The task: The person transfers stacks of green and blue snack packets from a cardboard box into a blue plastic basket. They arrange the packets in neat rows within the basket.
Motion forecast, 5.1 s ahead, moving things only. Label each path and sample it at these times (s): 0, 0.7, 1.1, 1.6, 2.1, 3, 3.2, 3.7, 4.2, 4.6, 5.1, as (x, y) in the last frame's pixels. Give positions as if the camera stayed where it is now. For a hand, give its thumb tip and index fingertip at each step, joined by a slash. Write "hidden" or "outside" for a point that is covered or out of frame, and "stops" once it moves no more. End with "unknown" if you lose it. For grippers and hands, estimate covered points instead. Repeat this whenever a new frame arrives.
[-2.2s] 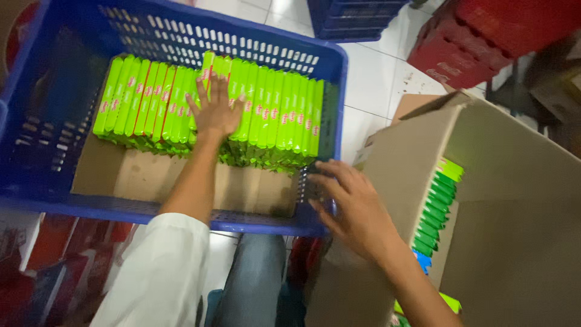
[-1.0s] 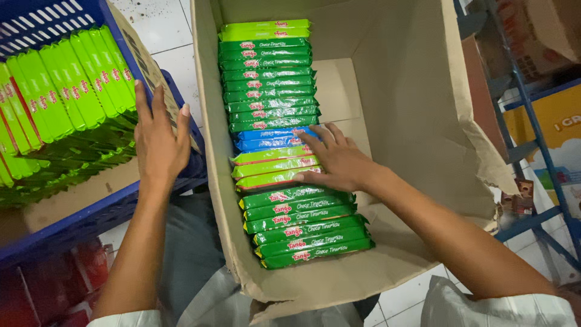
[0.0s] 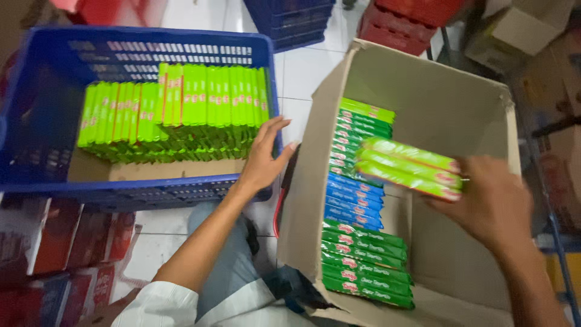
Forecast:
stack of lime green wafer packets: (409, 169) (177, 133) (117, 110) (147, 94) (153, 92) (153, 84) (153, 87) (153, 94) stops
left hand: (293, 143)/(290, 122) (173, 166)/(147, 124) (111, 127)/(79, 121) (155, 109)/(120, 100) (160, 107)/(132, 103) (178, 95)/(159, 78) (178, 96)/(161, 78) (222, 91)/(213, 81) (300, 147)/(302, 127) (304, 146)/(302, 133) (308, 142)/(309, 128)
right hand: (426, 200)/(454, 169) (217, 144)/(194, 99) (254, 168)/(247, 144) (250, 171)/(244, 147) (253, 180)/(242, 153) (258, 186)/(251, 159) (257, 185)/(250, 158) (251, 150)/(246, 132) (400, 241)/(399, 223) (424, 176)/(426, 167) (406, 122)/(400, 120)

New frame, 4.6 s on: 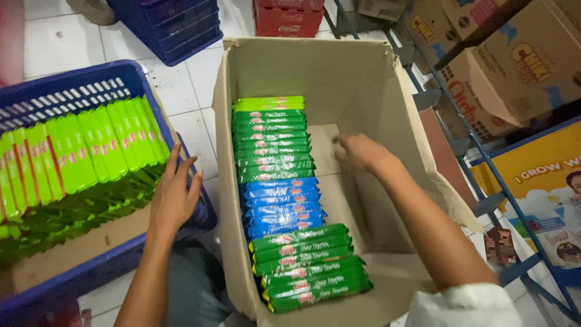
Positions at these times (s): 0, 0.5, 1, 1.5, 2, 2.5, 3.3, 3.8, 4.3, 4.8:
lime green wafer packet: (270, 100) (271, 99) (269, 94) (262, 73) (26, 200) outside outside outside outside outside
left hand: (201, 174)/(196, 160) (206, 168)/(202, 151) (203, 167)/(202, 152) (193, 173)/(189, 156) (64, 234)/(148, 197) outside outside outside (1, 169)/outside (123, 185)/(119, 171)
right hand: (337, 154)/(337, 144) (310, 102)/(305, 102) (309, 96)/(309, 97) (300, 41)/(293, 43) (69, 163)/(72, 160) (71, 293)/(56, 288) (180, 265)/(156, 232) (195, 261)/(168, 229) (160, 255)/(149, 229) (159, 215)/(143, 205)

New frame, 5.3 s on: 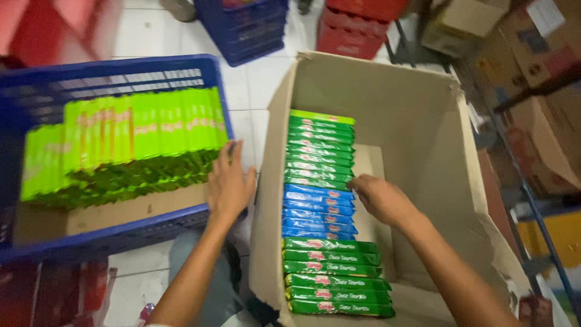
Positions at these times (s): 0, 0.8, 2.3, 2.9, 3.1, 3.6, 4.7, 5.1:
lime green wafer packet: (322, 117) (313, 114) (167, 151) (34, 161) (38, 143) (72, 129) (53, 130) (52, 126)
left hand: (253, 168)/(241, 144) (260, 157)/(242, 135) (177, 194)/(174, 163) (36, 167)/(8, 160) (39, 155)/(23, 145) (70, 131)/(61, 126) (112, 131)/(86, 113) (113, 129)/(91, 113)
right hand: (360, 189)/(349, 186) (341, 118)/(337, 116) (207, 176)/(207, 154) (159, 238)/(153, 206) (204, 231)/(192, 205) (201, 236)/(204, 208) (200, 234)/(200, 213) (194, 235)/(190, 210)

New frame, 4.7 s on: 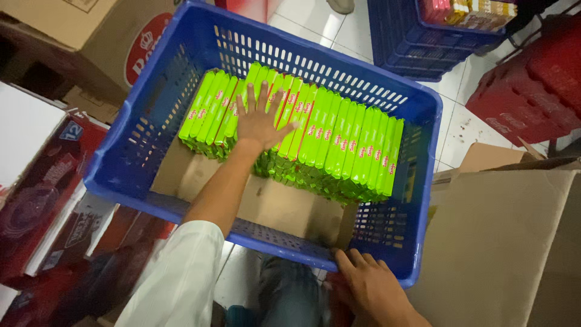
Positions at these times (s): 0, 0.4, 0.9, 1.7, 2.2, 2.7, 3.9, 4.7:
left hand: (298, 122)/(278, 87) (300, 120)/(281, 88) (409, 259)/(399, 211) (421, 313)/(404, 259) (427, 317)/(413, 266) (426, 319)/(412, 268) (430, 317)/(422, 273) (416, 317)/(414, 262)
right hand: (329, 282)/(335, 255) (327, 282)/(331, 250) outside outside outside outside outside outside

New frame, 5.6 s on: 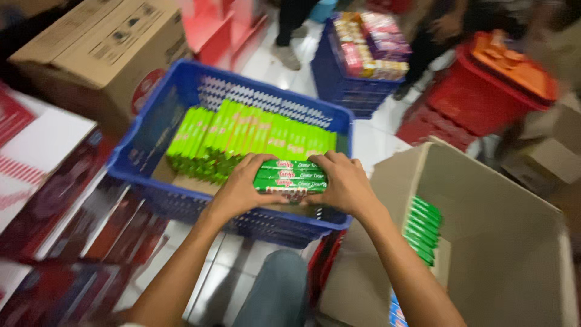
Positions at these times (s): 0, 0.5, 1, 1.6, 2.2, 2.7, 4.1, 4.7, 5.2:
stack of dark green wafer packets: (290, 178) (220, 125) (196, 120) (211, 112) (216, 112) (221, 113) hidden (211, 118) (211, 118)
stack of dark green wafer packets: hidden hidden hidden hidden hidden hidden outside outside (487, 312)
left hand: (286, 202)/(280, 157) (215, 148)/(187, 125) (198, 135)/(171, 123) (216, 137)/(194, 122) (216, 119)/(201, 116) (223, 125)/(211, 113) (350, 207)/(341, 199) (345, 209)/(338, 198) (341, 217)/(340, 194)
right hand: (311, 203)/(313, 160) (280, 197)/(294, 176) (288, 207)/(285, 210) (290, 211)/(292, 220) (292, 211)/(295, 222) (287, 215)/(295, 227) outside/(408, 323) outside/(430, 325) outside/(511, 291)

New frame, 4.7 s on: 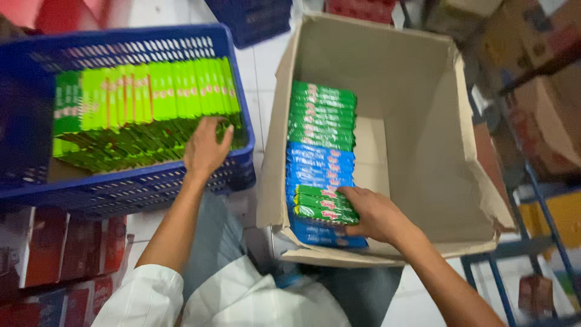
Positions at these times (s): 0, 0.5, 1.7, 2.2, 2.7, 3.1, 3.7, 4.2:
stack of dark green wafer packets: (327, 205) (350, 152) (8, 87) (25, 103) (36, 107) (41, 108) (41, 114) (40, 106)
left hand: (231, 128)/(223, 121) (214, 135)/(207, 113) (42, 105)/outside (47, 112)/(12, 90) (59, 110)/(32, 92) (64, 104)/(38, 98) (45, 130)/(45, 158) (29, 137)/(53, 160)
right hand: (349, 229)/(340, 193) (357, 178)/(369, 124) (227, 153)/(224, 145) (228, 154)/(227, 151) (233, 154)/(229, 151) (233, 154)/(231, 152) (242, 156)/(236, 150) (233, 154)/(228, 147)

